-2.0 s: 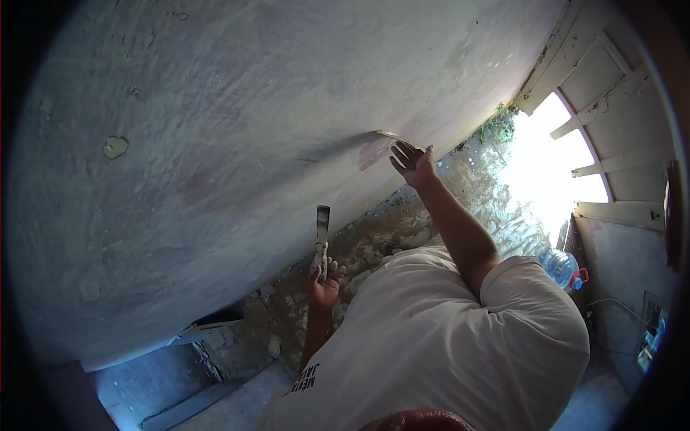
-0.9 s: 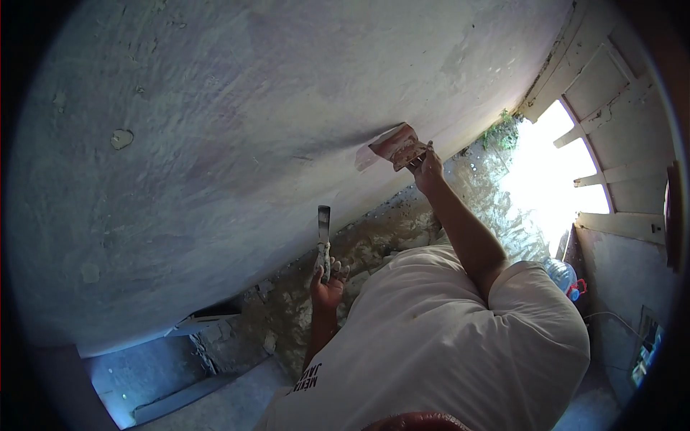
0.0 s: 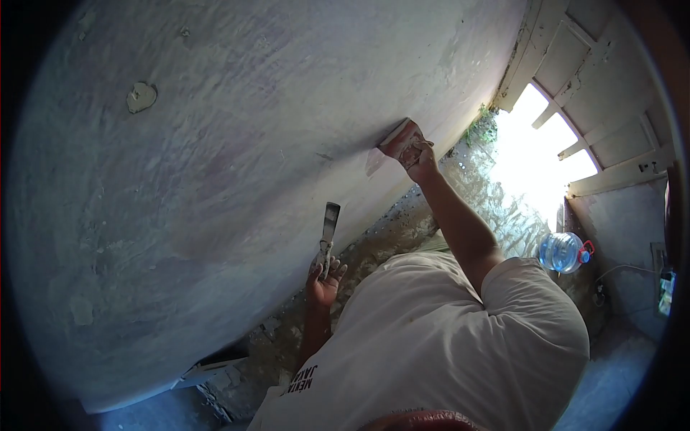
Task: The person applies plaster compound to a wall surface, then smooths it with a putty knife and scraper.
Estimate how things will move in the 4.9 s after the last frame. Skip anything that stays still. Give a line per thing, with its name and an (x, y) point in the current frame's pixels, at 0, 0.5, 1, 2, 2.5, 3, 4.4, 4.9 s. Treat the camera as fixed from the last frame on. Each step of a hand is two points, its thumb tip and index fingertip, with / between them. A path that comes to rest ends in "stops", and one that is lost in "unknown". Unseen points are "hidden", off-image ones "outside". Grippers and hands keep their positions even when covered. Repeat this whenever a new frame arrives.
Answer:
wide red plastic scraper: (403, 142) (424, 153) (414, 146) (414, 157) (400, 143) (401, 162) (389, 190) (403, 151)
narrow metal putty knife: (327, 237) (340, 213) (357, 192) (357, 190) (356, 204) (340, 218) (325, 232) (365, 209)
left hand: (319, 267)/(322, 256) (323, 239)/(329, 229) (342, 216)/(347, 207) (340, 213)/(345, 204) (340, 227)/(347, 218) (319, 242)/(324, 228) (307, 243)/(312, 236) (347, 231)/(348, 218)
right hand: (417, 142)/(409, 133) (434, 155)/(432, 150) (422, 144)/(420, 142) (421, 160)/(420, 156) (410, 147)/(407, 144) (414, 168)/(406, 159) (397, 193)/(397, 191) (412, 152)/(413, 147)

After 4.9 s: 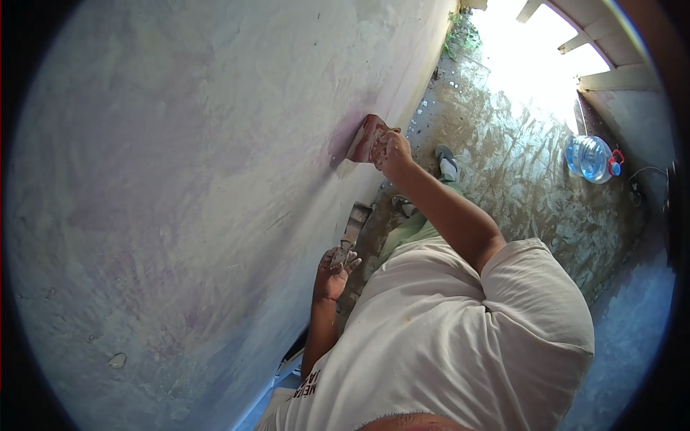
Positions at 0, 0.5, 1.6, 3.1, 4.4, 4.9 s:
wide red plastic scraper: (370, 140) (401, 130) (394, 117) (396, 110) (427, 86) (416, 58)
narrow metal putty knife: (351, 233) (367, 220) (355, 237) (343, 224) (331, 214) (335, 218)
left hand: (340, 267)/(337, 249) (360, 254)/(357, 237) (351, 269)/(347, 256) (342, 258)/(337, 239) (328, 253)/(325, 233) (341, 254)/(337, 236)
right hand: (380, 137)/(379, 129) (413, 131)/(408, 125) (402, 118)/(401, 116) (411, 114)/(406, 109) (446, 91)/(439, 81) (422, 61)/(416, 52)

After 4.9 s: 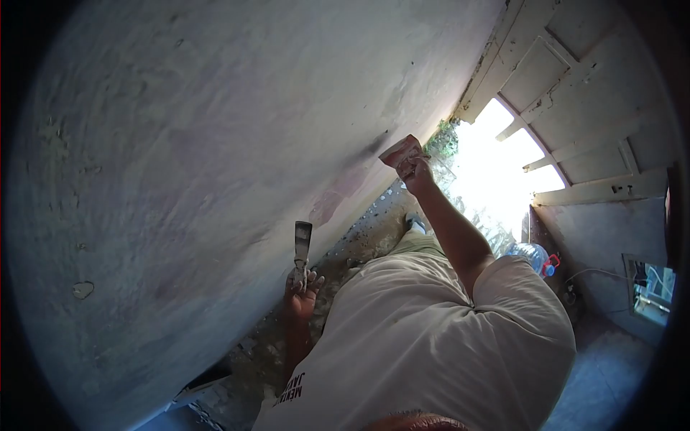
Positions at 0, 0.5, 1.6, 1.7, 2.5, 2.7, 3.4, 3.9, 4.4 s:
wide red plastic scraper: (403, 154) (405, 110) (403, 159) (410, 154) (401, 114) (400, 115) (389, 107) (431, 121) (371, 129)
narrow metal putty knife: (302, 254) (343, 229) (342, 247) (341, 250) (344, 240) (343, 234) (331, 258) (332, 255) (334, 242)
left hand: (299, 285)/(299, 270) (344, 261)/(341, 246) (345, 278)/(344, 262) (345, 282)/(343, 265) (345, 272)/(345, 256) (345, 266)/(345, 249) (336, 288)/(336, 272) (337, 283)/(334, 266) (338, 273)/(339, 258)
right hand: (407, 158)/(405, 149) (409, 135)/(419, 120) (406, 168)/(406, 161) (415, 159)/(414, 150) (410, 131)/(412, 124) (417, 133)/(409, 119) (390, 126)/(391, 109) (434, 125)/(439, 122) (385, 145)/(377, 121)

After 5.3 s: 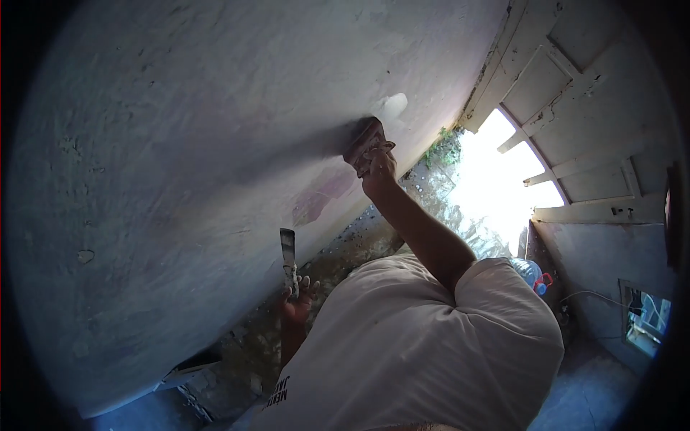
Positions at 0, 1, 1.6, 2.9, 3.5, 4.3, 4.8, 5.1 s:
wide red plastic scraper: (367, 144) (361, 150) (295, 192) (322, 203) (324, 226) (298, 232) (314, 223) (280, 253)
narrow metal putty knife: (289, 261) (287, 251) (291, 255) (245, 294) (255, 289) (267, 296) (276, 310) (266, 323)
left hand: (289, 290)/(293, 275) (284, 281)/(287, 266) (294, 287)/(297, 269) (251, 319)/(249, 301) (255, 310)/(251, 297) (274, 314)/(272, 303) (281, 326)/(277, 317) (269, 331)/(266, 323)
right hand: (370, 153)/(372, 135) (368, 170)/(368, 161) (314, 206)/(300, 189) (325, 218)/(326, 207) (328, 229)/(328, 217) (308, 244)/(307, 238) (306, 241)/(313, 227) (275, 267)/(281, 254)

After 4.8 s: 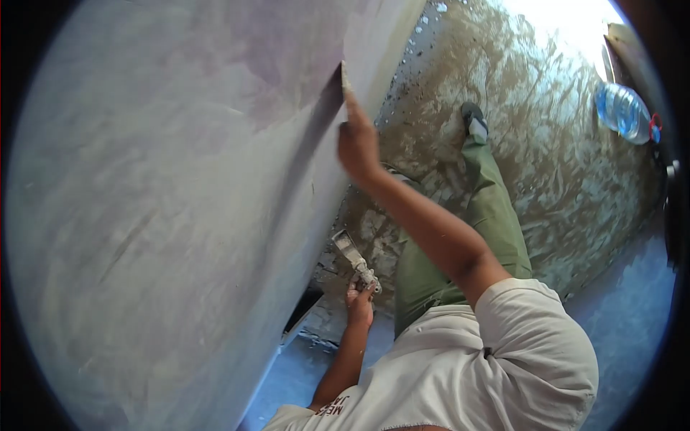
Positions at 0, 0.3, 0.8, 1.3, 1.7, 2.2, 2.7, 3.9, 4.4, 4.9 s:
wide red plastic scraper: (346, 84) (310, 178) (360, 95) (358, 130) (293, 227) (304, 175) (380, 28) outside (441, 204) (564, 263)
narrow metal putty knife: (356, 260) (349, 278) (351, 263) (351, 254) (358, 245) (366, 232) (376, 217) (433, 246) (441, 288) (495, 328)
left hand: (373, 284)/(362, 269) (359, 290)/(349, 277) (369, 286)/(359, 273) (369, 278)/(360, 266) (365, 274)/(358, 263) (368, 268)/(362, 256) (396, 245)/(383, 232) (454, 267)/(442, 255) (463, 296)/(451, 290) (508, 332)/(497, 326)
right hand: (348, 126)/(347, 92) (315, 208)/(312, 181) (370, 113)/(359, 107) (354, 170)/(348, 142) (327, 240)/(312, 226) (330, 207)/(317, 191) (387, 65)/(382, 45) outside (465, 209)/(456, 206) (598, 250)/(570, 240)

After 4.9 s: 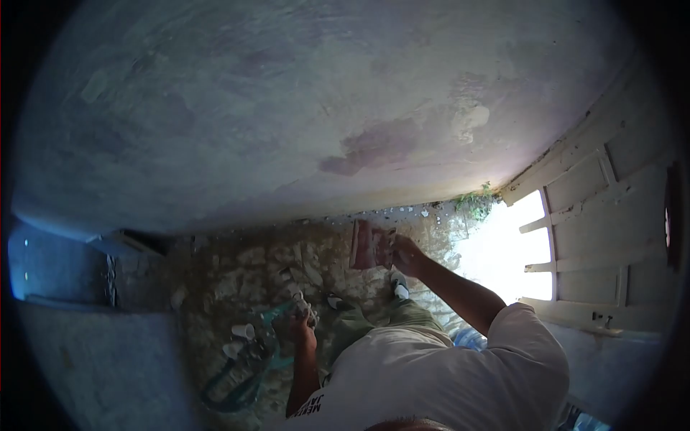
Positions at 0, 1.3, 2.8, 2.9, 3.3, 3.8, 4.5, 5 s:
wide red plastic scraper: (372, 246) (418, 263) (450, 166) (447, 156) (453, 168) (463, 143) (429, 164) (445, 142)
narrow metal putty knife: (301, 303) (343, 353) (382, 285) (381, 284) (379, 287) (378, 279) (386, 283) (384, 286)
left hand: (306, 312)/(301, 306) (351, 371)/(346, 367) (386, 303)/(382, 302) (386, 304)/(382, 302) (385, 306)/(382, 305) (386, 300)/(382, 299) (393, 302)/(390, 300) (391, 304)/(387, 302)
right hand: (389, 252)/(379, 239) (433, 270)/(421, 260) (452, 164)/(450, 162) (441, 161)/(444, 158) (456, 171)/(453, 168) (470, 149)/(466, 144) (433, 164)/(428, 162) (452, 152)/(448, 143)

